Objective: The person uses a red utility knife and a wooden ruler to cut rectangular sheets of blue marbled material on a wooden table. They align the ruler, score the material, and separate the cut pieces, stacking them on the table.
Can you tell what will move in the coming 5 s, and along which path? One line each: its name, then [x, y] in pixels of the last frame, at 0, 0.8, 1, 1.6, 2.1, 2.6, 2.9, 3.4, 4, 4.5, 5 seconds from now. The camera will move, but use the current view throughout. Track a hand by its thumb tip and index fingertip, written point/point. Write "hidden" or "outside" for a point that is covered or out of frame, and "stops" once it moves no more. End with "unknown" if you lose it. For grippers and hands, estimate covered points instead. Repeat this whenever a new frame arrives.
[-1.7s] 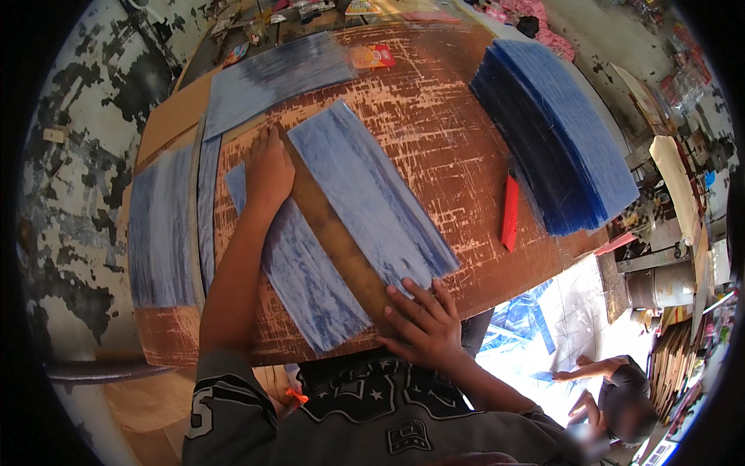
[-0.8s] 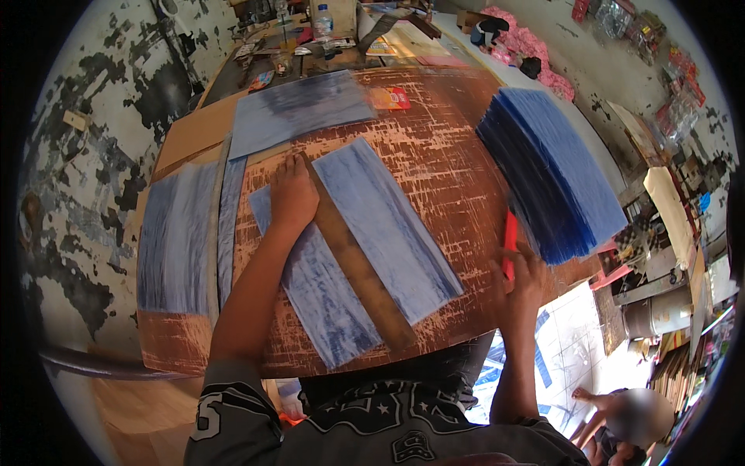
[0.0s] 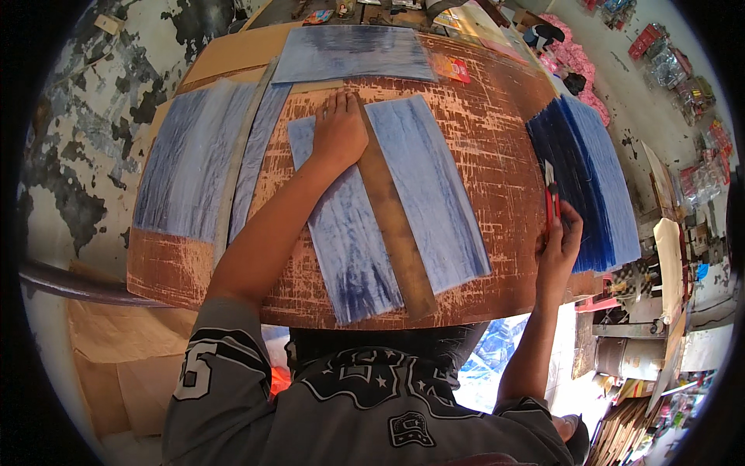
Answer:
red utility knife: [552, 205] [420, 90] [416, 100] [395, 118] [398, 128] [407, 142] [411, 143] [414, 146] [420, 117] [398, 116] [394, 118]
right hand: [554, 219]/[559, 203] [418, 81]/[411, 79] [409, 95]/[402, 87] [389, 115]/[386, 107] [393, 128]/[389, 120] [397, 133]/[397, 134] [397, 129]/[403, 140] [408, 122]/[407, 140] [413, 105]/[407, 100] [393, 109]/[387, 103] [388, 112]/[382, 105]

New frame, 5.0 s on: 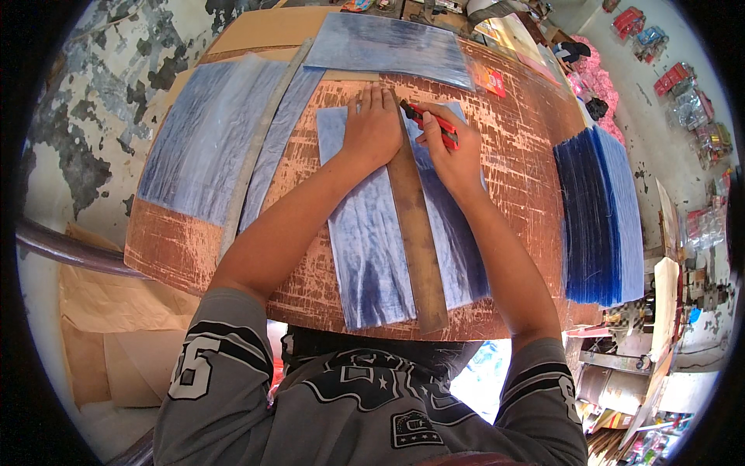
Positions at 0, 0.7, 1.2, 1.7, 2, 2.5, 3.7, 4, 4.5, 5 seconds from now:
red utility knife: [430, 122] [444, 140] [457, 140] [433, 122] [427, 121] [426, 124] [426, 120] [426, 122] [443, 144] [437, 148]
right hand: [426, 116]/[420, 108] [442, 126]/[433, 130] [452, 123]/[442, 123] [424, 116]/[422, 106] [420, 116]/[418, 107] [422, 120]/[418, 111] [420, 116]/[420, 105] [421, 119]/[420, 110] [437, 134]/[433, 133] [427, 140]/[430, 137]

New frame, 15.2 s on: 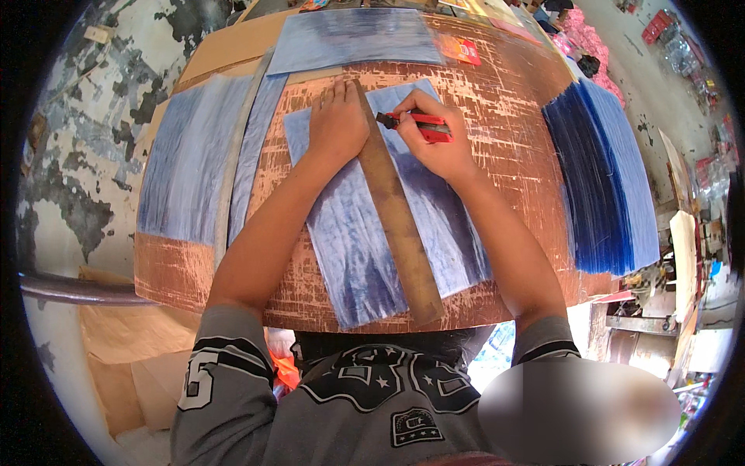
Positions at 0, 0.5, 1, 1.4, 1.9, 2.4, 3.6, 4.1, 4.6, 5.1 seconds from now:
red utility knife: [414, 123] [419, 101] [400, 108] [398, 108] [401, 121] [408, 131] [397, 110] [409, 130] [407, 128] [403, 113]
right hand: [400, 119]/[401, 117] [411, 98]/[403, 89] [398, 113]/[388, 94] [395, 117]/[390, 97] [398, 131]/[395, 112] [402, 127]/[401, 123] [394, 115]/[389, 101] [404, 132]/[399, 121] [393, 120]/[394, 117] [388, 111]/[394, 103]

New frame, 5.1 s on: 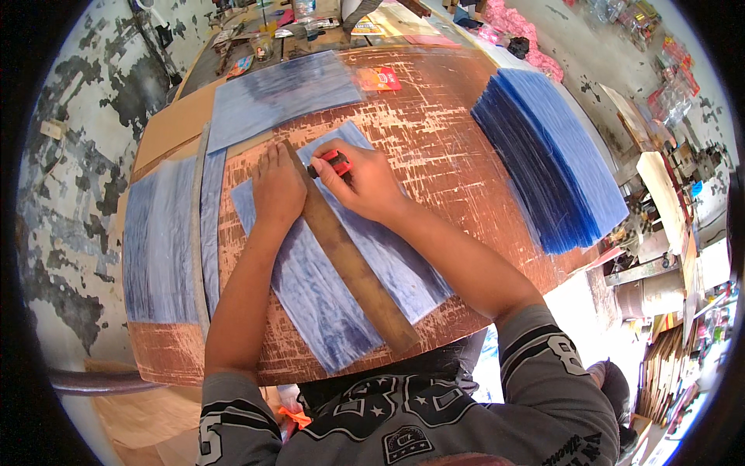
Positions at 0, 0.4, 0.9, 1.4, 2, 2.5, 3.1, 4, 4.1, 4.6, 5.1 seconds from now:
red utility knife: [331, 164] [333, 161] [335, 160] [345, 156] [333, 151] [327, 157] [340, 175] [325, 162] [325, 163] [341, 177] [336, 146]
right hand: [316, 166]/[321, 156] [319, 160]/[324, 156] [323, 156]/[329, 156] [331, 150]/[333, 151] [332, 150]/[323, 141] [326, 163]/[319, 151] [338, 179]/[332, 168] [324, 168]/[317, 154] [325, 168]/[318, 154] [334, 170]/[335, 172] [327, 147]/[331, 137]

